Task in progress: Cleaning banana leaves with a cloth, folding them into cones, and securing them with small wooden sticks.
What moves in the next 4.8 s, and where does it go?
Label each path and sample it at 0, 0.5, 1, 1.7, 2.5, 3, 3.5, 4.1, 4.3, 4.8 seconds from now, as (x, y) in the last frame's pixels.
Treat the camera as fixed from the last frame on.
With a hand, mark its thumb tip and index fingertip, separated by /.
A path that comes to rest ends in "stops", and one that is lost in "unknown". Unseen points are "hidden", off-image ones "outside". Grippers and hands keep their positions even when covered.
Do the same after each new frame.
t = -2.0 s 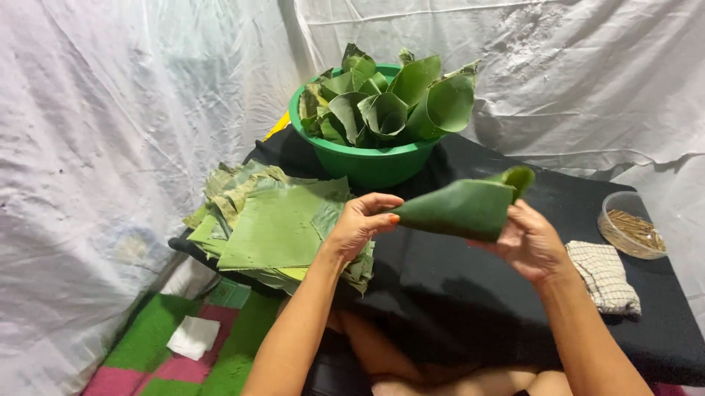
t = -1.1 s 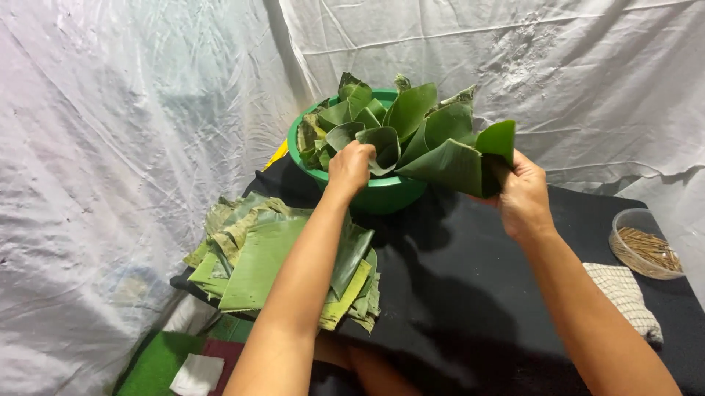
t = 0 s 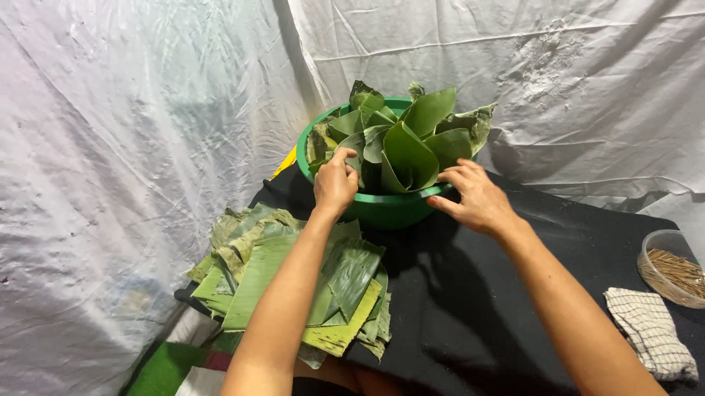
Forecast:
square banana leaf piece: (270, 275) (270, 275) (270, 275) (302, 288) (301, 290) (361, 304) (544, 311) (564, 315) (571, 318) (570, 315)
white checked cloth: (651, 332) (651, 332) (651, 332) (651, 332) (651, 332) (651, 332) (651, 332) (651, 332) (651, 332) (634, 287)
left hand: (352, 174)/(355, 158) (347, 168)/(345, 161) (305, 214)/(302, 205) (306, 286)/(292, 260) (269, 285)/(254, 259) (291, 272)/(297, 253) (452, 284)/(471, 266) (471, 301)/(480, 271) (476, 303)/(482, 272) (470, 296)/(480, 275)
right hand: (433, 201)/(440, 180) (454, 195)/(464, 167) (391, 251)/(397, 229) (360, 290)/(356, 248) (381, 299)/(359, 267) (416, 296)/(411, 283) (573, 323)/(575, 306) (611, 355)/(590, 333) (646, 365)/(614, 358) (644, 316)/(632, 292)

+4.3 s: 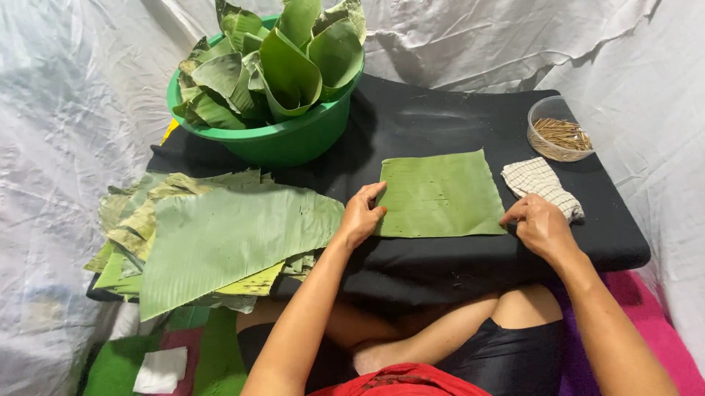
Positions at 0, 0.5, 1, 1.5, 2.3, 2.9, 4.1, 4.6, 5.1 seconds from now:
square banana leaf piece: (438, 196) (426, 191) (421, 189) (427, 187) stops
white checked cloth: (541, 187) (506, 158) (421, 176) (411, 193) (411, 206) (412, 184) (459, 160) (444, 176) (403, 196)
right hand: (523, 220)/(501, 222) (515, 180)/(506, 162) (426, 198)/(414, 184) (423, 218)/(406, 207) (422, 229)/(403, 223) (428, 198)/(414, 196) (460, 182)/(449, 172) (453, 201)/(437, 188) (410, 221)/(395, 210)

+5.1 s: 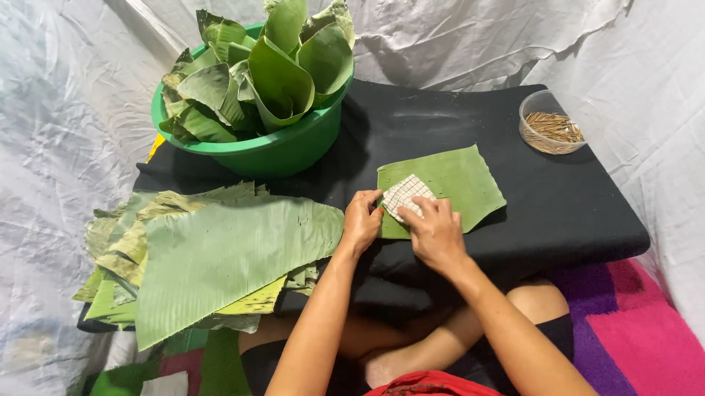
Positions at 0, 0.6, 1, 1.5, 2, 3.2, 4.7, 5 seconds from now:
white checked cloth: (408, 198) (407, 203) (475, 183) (425, 174) (409, 176) (419, 191) (449, 189) (398, 193)
left hand: (382, 212)/(383, 192) (383, 212)/(385, 192) (383, 212)/(384, 192) (384, 213)/(385, 192) (384, 214)/(386, 193) (392, 212)/(390, 186) (443, 215)/(457, 209) (394, 219)/(407, 207)
right hand: (415, 223)/(399, 213) (417, 227)/(400, 215) (479, 208)/(466, 195) (433, 198)/(417, 187) (405, 202)/(397, 190) (485, 194)/(482, 171) (490, 192)/(484, 164) (491, 193)/(483, 165)

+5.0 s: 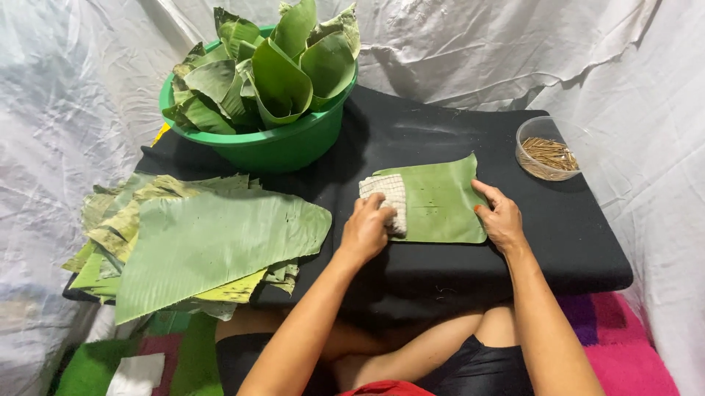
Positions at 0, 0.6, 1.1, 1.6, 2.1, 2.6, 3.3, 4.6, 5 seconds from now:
white checked cloth: (384, 202) (395, 201) (446, 189) (383, 182) (394, 188) (422, 193) (413, 188) (493, 182) (493, 182)
left hand: (378, 227)/(392, 217) (392, 225)/(399, 220) (448, 206)/(456, 203) (382, 198)/(390, 198) (388, 210)/(393, 212) (415, 217)/(429, 211) (368, 218)/(368, 195) (360, 195)/(364, 188) (360, 197)/(365, 191)
right hand: (476, 212)/(471, 183) (478, 212)/(472, 183) (477, 212)/(471, 184) (477, 214)/(468, 186) (480, 212)/(470, 184) (478, 212)/(469, 184) (397, 209)/(403, 183) (520, 211)/(500, 205) (495, 207)/(474, 199)

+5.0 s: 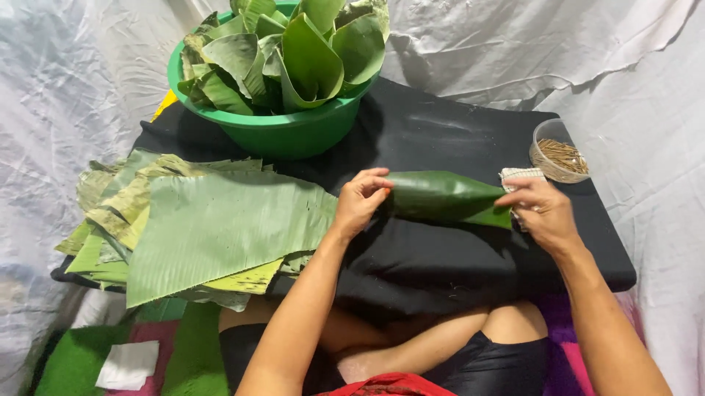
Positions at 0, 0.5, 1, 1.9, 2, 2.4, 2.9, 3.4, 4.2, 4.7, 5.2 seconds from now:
square banana leaf piece: (447, 198) (447, 211) (447, 212) (454, 203) (455, 201) (441, 211) (449, 214) (444, 216) (446, 213) (451, 214) (452, 210)
white checked cloth: (522, 187) (524, 198) (488, 173) (429, 201) (424, 208) (486, 208) (424, 180) (440, 193) (440, 191) (448, 208) (448, 208)
left hand: (386, 193)/(391, 187) (377, 205)/(390, 201) (396, 222)/(397, 206) stops
right hand: (521, 213)/(501, 203) (535, 216)/(522, 199) (502, 198)/(490, 175) (446, 225)/(428, 213) (439, 236)/(420, 223) (500, 233)/(487, 222) (432, 203)/(420, 192) (451, 217)/(438, 203) (439, 211)/(434, 195) (511, 205)/(515, 189) (500, 183)/(499, 163)

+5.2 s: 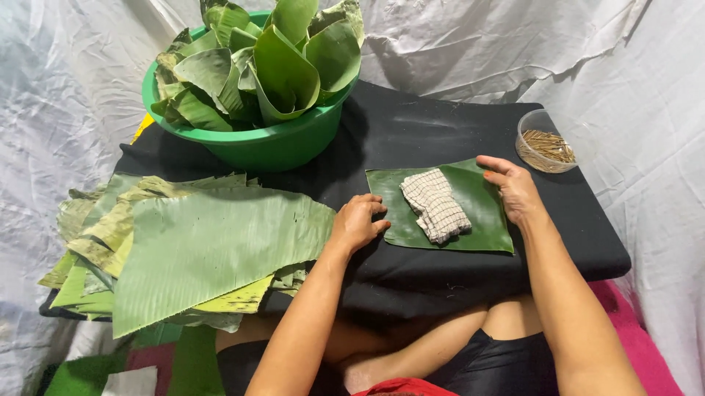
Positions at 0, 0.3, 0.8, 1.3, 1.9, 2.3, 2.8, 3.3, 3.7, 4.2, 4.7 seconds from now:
white checked cloth: (436, 206) (436, 206) (435, 201) (457, 188) (415, 188) (450, 210) (432, 184) (396, 181) (463, 202) (406, 187) (406, 207)
left hand: (384, 227)/(383, 213) (385, 227)/(385, 213) (448, 237)/(445, 197) (452, 216)/(469, 202) (420, 216)/(429, 202) (449, 239)/(457, 232) (433, 208)/(440, 201) (397, 201)/(404, 194) (459, 219)/(465, 216) (408, 203)/(415, 203) (398, 227)/(404, 228)
right hand: (486, 176)/(484, 157) (481, 195)/(478, 167) (488, 198)/(484, 163) stops

